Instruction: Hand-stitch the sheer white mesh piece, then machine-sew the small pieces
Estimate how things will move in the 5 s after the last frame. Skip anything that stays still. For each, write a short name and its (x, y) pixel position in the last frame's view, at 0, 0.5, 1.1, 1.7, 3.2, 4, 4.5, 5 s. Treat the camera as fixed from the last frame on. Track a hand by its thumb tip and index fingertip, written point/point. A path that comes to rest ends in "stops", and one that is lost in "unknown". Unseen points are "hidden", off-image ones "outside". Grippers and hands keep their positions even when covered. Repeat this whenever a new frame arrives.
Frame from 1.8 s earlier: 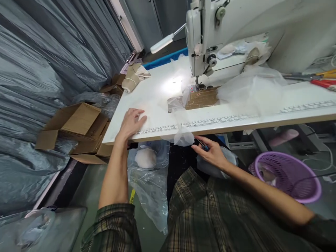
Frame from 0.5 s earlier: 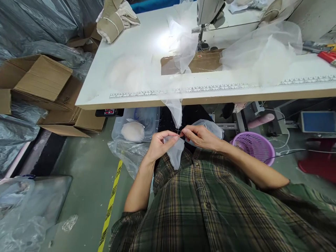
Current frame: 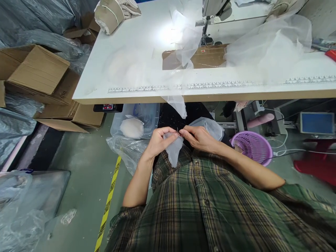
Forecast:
blue-handled thread snips: (181, 133) (193, 133) (194, 138) (215, 130) outside outside (187, 127) (192, 136)
sheer white mesh piece: (173, 148) (175, 142) (178, 149) (195, 134) (191, 137) (205, 132) hidden hidden
sheer white mesh piece: (177, 105) (177, 105) (177, 105) (177, 105) (177, 105) (178, 105) (171, 136) (176, 142)
chain of sheer mesh pieces: (183, 53) (183, 53) (183, 53) (183, 53) (183, 53) (183, 53) (178, 67) (181, 67)
left hand: (180, 136)/(178, 136) (176, 127)/(173, 128) (182, 142)/(179, 139) (199, 132)/(199, 115) (196, 131)/(193, 134) (183, 112)/(179, 108) (180, 139)/(175, 139) (176, 140)/(171, 137)
right hand: (180, 132)/(184, 140) (192, 121)/(183, 139) (183, 147)/(185, 147) (210, 124)/(208, 133) (304, 47)/(290, 47) (299, 39)/(306, 21) (175, 132)/(177, 134) (182, 139)/(181, 143)

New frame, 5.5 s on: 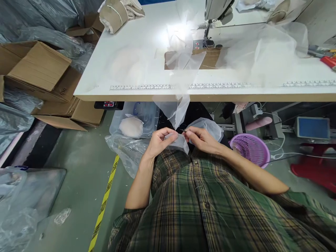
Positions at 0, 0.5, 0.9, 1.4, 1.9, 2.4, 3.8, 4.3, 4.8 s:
blue-handled thread snips: (186, 132) (177, 130) (176, 134) (183, 132) (189, 125) (198, 130) (190, 132) (188, 133) (194, 128)
sheer white mesh piece: (178, 142) (176, 144) (173, 146) (172, 139) (181, 140) (190, 139) (182, 141) (185, 141) (183, 136)
left hand: (179, 137)/(177, 136) (175, 136)/(174, 137) (176, 137)/(171, 142) (174, 132)/(173, 135) (170, 133)/(169, 131) (187, 136)/(188, 125) (188, 135)/(184, 138) (189, 136)/(182, 140) (193, 145)/(183, 132)
right hand: (185, 134)/(183, 141) (176, 128)/(178, 139) (174, 133)/(177, 141) (174, 139)/(176, 136) (184, 128)/(186, 137) (187, 136)/(189, 135) (192, 130)/(194, 141) (188, 130)/(192, 142) (182, 135)/(183, 133)

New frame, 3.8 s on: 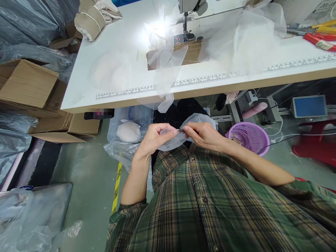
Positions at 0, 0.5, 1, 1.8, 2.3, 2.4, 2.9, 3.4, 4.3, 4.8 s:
blue-handled thread snips: (182, 130) (180, 131) (186, 125) (226, 126) (217, 114) (230, 106) outside outside (222, 117) (199, 118)
sheer white mesh piece: (173, 141) (176, 141) (174, 136) (202, 127) (206, 125) (206, 125) (206, 125) (206, 125) (198, 128) (191, 131)
left hand: (180, 133)/(176, 137) (181, 135)/(176, 140) (187, 143)/(176, 131) (194, 121)/(189, 109) (204, 132)/(205, 118) (203, 132)/(205, 118) (193, 122)/(194, 112) (199, 116)/(203, 108) (178, 119)/(189, 116) (142, 106)/(146, 106)
right hand: (183, 128)/(187, 138) (180, 129)/(186, 140) (174, 135)/(176, 132) (218, 123)/(217, 127) (212, 115)/(207, 114) (224, 103)/(217, 101) outside/(271, 19) outside (206, 116)/(202, 119) (189, 118)/(183, 116)

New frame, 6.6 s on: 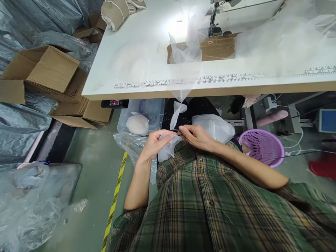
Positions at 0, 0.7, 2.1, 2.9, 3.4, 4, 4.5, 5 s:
blue-handled thread snips: (178, 131) (182, 135) (208, 136) hidden hidden (217, 113) (211, 103) (209, 111)
sheer white mesh piece: (168, 147) (171, 149) (187, 139) (177, 144) stops
sheer white mesh piece: (177, 113) (177, 113) (177, 113) (177, 113) (180, 109) (188, 116) (196, 118) (190, 126)
left hand: (175, 136)/(176, 136) (180, 138)/(180, 141) (184, 133)/(179, 126) (167, 122)/(165, 117) (178, 105)/(175, 101) (194, 111)/(189, 114) (194, 108)/(186, 108) (188, 117)/(186, 118)
right hand: (178, 128)/(176, 138) (178, 134)/(181, 140) (199, 136)/(196, 139) unknown

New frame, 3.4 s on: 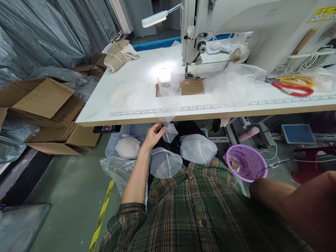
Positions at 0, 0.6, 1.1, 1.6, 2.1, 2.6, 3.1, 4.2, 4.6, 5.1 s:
blue-handled thread snips: hidden (198, 134) (193, 126) (192, 132) (175, 135) (177, 136) (192, 136) (217, 142) (223, 142) (193, 159)
sheer white mesh piece: (165, 162) (165, 162) (165, 162) (165, 162) (165, 162) (165, 162) (165, 162) (165, 162) (168, 163) (180, 158)
sheer white mesh piece: (169, 132) (174, 138) (181, 139) (176, 146) (170, 149) (168, 151) (174, 151) (199, 147) stops
left hand: (167, 128)/(165, 124) (180, 133)/(177, 135) (180, 130)/(174, 131) (176, 138)/(174, 139) (175, 140)/(174, 140) (176, 141)/(173, 142) (167, 159)/(163, 160) (189, 143)/(186, 134) (163, 153)/(160, 150) (177, 149)/(172, 152)

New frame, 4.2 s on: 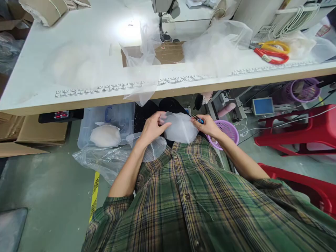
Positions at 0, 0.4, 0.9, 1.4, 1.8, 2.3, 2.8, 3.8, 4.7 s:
blue-handled thread snips: (198, 120) (203, 120) (174, 141) (184, 130) (187, 125) (203, 120) (199, 110) (200, 112) (199, 110)
sheer white mesh piece: (151, 148) (148, 149) (155, 143) (166, 135) (173, 128) (185, 125) (187, 125) stops
left hand: (170, 124)/(166, 115) (143, 138)/(140, 136) (155, 132)/(151, 136) (169, 121)/(162, 118) (171, 121)/(166, 122) (180, 123)/(178, 108) (190, 118)/(194, 106) (196, 115)/(192, 104) (195, 116)/(191, 105)
right hand: (190, 121)/(190, 123) (196, 118)/(195, 112) (163, 151)/(158, 140) (174, 134)/(175, 137) (181, 127)/(183, 132) (194, 123)/(197, 125) (193, 115)/(194, 116) (198, 112)/(199, 124) (200, 110)/(197, 122)

